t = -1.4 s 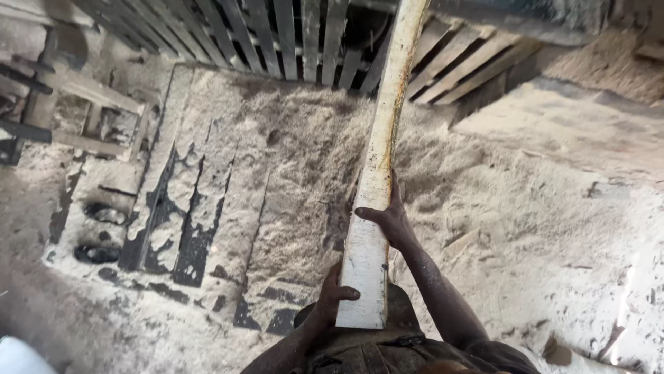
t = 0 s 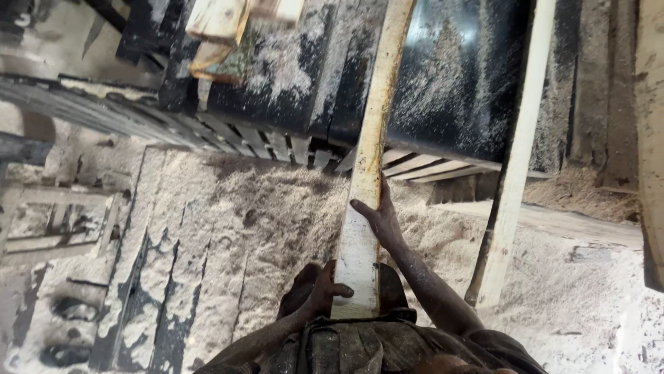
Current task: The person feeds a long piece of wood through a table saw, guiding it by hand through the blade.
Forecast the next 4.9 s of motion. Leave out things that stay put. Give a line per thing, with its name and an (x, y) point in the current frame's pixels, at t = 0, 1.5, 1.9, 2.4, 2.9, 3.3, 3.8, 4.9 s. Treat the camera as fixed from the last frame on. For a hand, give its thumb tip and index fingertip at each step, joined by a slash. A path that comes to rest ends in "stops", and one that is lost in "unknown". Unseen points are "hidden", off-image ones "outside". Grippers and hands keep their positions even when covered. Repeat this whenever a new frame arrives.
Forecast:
wide pale wooden plank with bark edge: (371, 156) (390, 53) (379, 73) hidden hidden hidden hidden hidden
long narrow pale wooden plank: (519, 156) (519, 156) (509, 143) (423, 245) outside outside outside outside
left hand: (349, 290)/(348, 262) (381, 96)/(362, 66) (347, 152)/(332, 124) (384, 320)/(359, 282) outside outside outside outside
right hand: (352, 202)/(381, 171) (392, 84)/(399, 77) (465, 155)/(499, 153) (364, 261)/(408, 243) outside/(368, 364) outside outside outside/(352, 367)

